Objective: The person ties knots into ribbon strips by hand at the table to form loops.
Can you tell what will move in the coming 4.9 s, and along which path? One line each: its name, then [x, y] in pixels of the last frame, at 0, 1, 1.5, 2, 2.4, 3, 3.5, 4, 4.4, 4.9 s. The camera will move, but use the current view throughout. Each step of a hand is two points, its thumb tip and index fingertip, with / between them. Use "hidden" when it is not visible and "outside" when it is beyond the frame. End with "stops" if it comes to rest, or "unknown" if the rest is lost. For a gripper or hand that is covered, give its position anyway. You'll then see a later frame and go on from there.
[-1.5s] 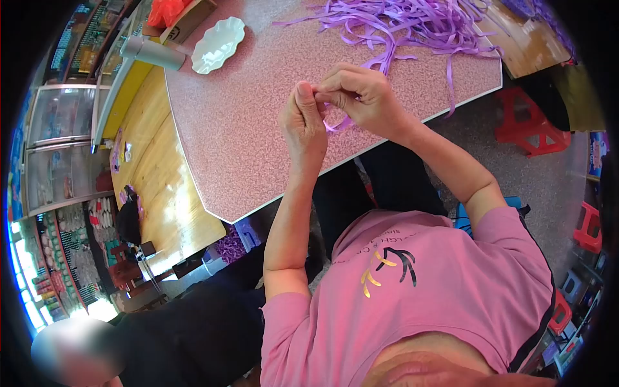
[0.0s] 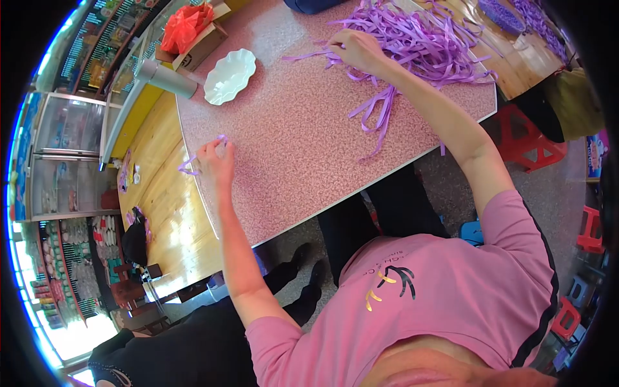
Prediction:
purple ribbon strip: [319, 54] [308, 109] [320, 92] [305, 98] [316, 77] [375, 144] [373, 151] [371, 153] [373, 150] [377, 144]
left hand: [228, 146]/[217, 142] [293, 106]/[290, 106] [252, 79]/[234, 74] [292, 91]/[306, 96] [299, 83]/[309, 85] [311, 121]/[310, 123] [315, 114]/[328, 133] [316, 116]/[328, 137] [313, 122]/[323, 129] [328, 136]/[323, 133]
right hand: [334, 47]/[335, 46] [310, 109]/[310, 105] [320, 91]/[320, 85] [315, 89]/[317, 82] [328, 74]/[322, 62] [320, 120]/[319, 120] [332, 124]/[326, 117] [333, 130]/[328, 122] [334, 123]/[333, 118] [333, 103]/[327, 102]

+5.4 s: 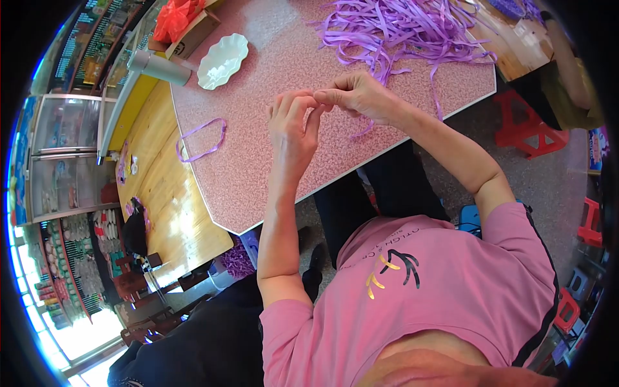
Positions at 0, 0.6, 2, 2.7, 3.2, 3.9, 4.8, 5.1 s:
purple ribbon strip: [368, 124] [359, 135] [358, 131] [359, 132] [361, 127] stops
left hand: [320, 107]/[315, 103] [301, 99]/[303, 100] [316, 97]/[306, 95] [310, 97]/[304, 96] [313, 102]/[308, 101] [317, 102]/[312, 103] [319, 104]/[316, 103] [323, 105]/[320, 103]
right hand: [318, 96]/[325, 108] [321, 99]/[315, 94] [320, 86]/[316, 94] [319, 89]/[314, 92] [324, 95]/[321, 91] [329, 100]/[328, 92] [334, 101]/[329, 96] [336, 103]/[334, 95]

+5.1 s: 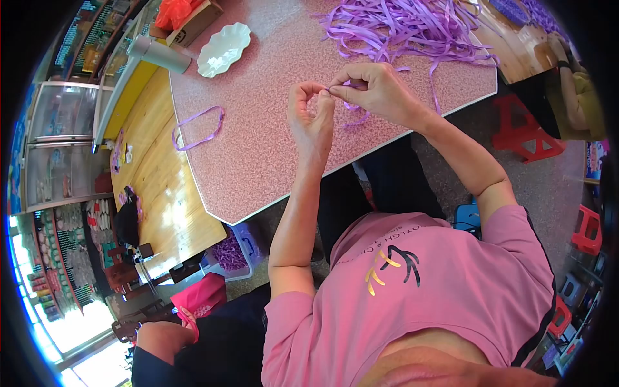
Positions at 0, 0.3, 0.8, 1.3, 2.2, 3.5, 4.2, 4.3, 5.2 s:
purple ribbon strip: [360, 117] [359, 116] [360, 113] [366, 85] [397, 27] [329, 91] [353, 112] stops
left hand: [325, 95]/[322, 93] [327, 94]/[324, 92] [338, 95]/[327, 80] [324, 140]/[323, 143] [353, 44]/[354, 38] [296, 100]/[303, 104] [293, 86]/[308, 100] [311, 86]/[320, 104] [314, 86]/[320, 96]
right hand: [339, 93]/[337, 85] [338, 90]/[336, 83] [341, 85]/[338, 85] [348, 129]/[352, 126] unknown

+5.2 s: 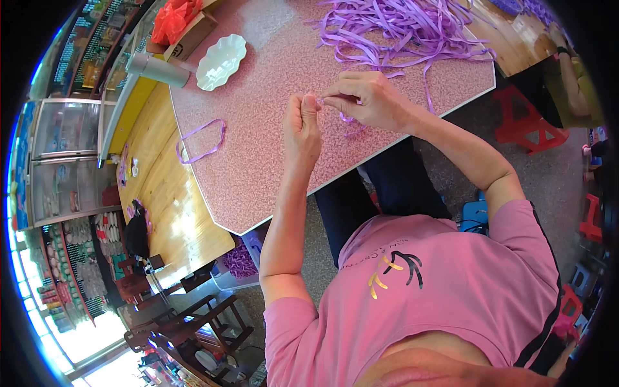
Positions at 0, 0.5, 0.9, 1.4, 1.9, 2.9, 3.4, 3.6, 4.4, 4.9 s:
left hand: [310, 96]/[318, 105] [324, 111]/[319, 108] [307, 106]/[302, 103] [321, 110]/[319, 106] [296, 100]/[303, 99] [306, 102]/[307, 102] [307, 101]/[300, 96] [312, 101]/[306, 95] [314, 103]/[306, 99] [314, 103]/[308, 104]
right hand: [332, 102]/[328, 95] [326, 90]/[326, 90] [323, 92]/[322, 95] [319, 97]/[331, 107] [314, 103]/[313, 99] [320, 98]/[318, 97] [316, 95]/[313, 98] [317, 96]/[313, 95] [320, 94]/[317, 95] [327, 102]/[320, 90]

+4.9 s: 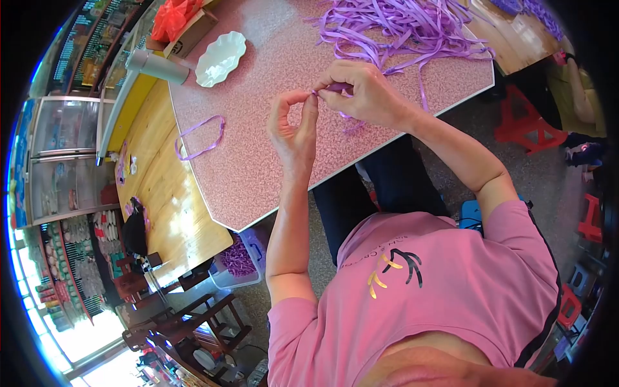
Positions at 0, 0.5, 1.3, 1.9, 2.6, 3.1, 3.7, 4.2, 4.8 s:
purple ribbon strip: [351, 121] [351, 117] [353, 116] [353, 112] [354, 113] [357, 100] [331, 115] [315, 123] [350, 128]
left hand: [313, 98]/[308, 99] [318, 100]/[312, 102] [323, 102]/[316, 101] [323, 101]/[313, 94] [314, 113]/[309, 108] [289, 145]/[299, 153] [279, 129]/[251, 114] [383, 80]/[384, 57] [337, 133]/[342, 145]
right hand: [327, 97]/[319, 85] [328, 97]/[327, 88] [330, 91]/[329, 93] [334, 92]/[334, 91] [332, 100]/[336, 97] [318, 143]/[319, 140] [402, 67]/[398, 55] [404, 73]/[400, 64] [358, 134]/[345, 124]

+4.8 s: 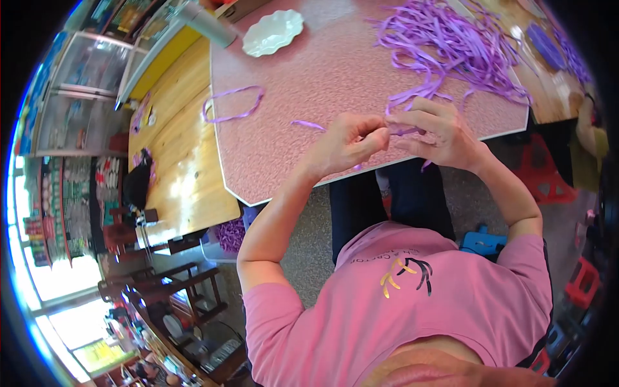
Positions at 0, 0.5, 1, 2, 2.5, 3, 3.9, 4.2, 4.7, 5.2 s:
purple ribbon strip: [399, 131] [374, 126] [328, 115] [373, 117] [378, 117] [391, 89] [397, 152] [399, 153] [398, 153] [403, 151]
left hand: [386, 132]/[385, 145] [361, 134]/[360, 150] [226, 153]/[232, 162] [342, 136]/[346, 132] [437, 95]/[455, 91] [252, 106]/[265, 94] [357, 98]/[361, 85] [372, 107]/[375, 110] [373, 106]/[372, 98] [378, 109]/[380, 108]
right hand: [405, 139]/[397, 125] [416, 112]/[413, 105] [455, 89]/[458, 87] [467, 95]/[456, 87] [460, 111]/[456, 94] [537, 108]/[530, 93] [393, 95]/[380, 86] [373, 97]/[369, 92] [385, 94]/[381, 93] [399, 85]/[391, 86]

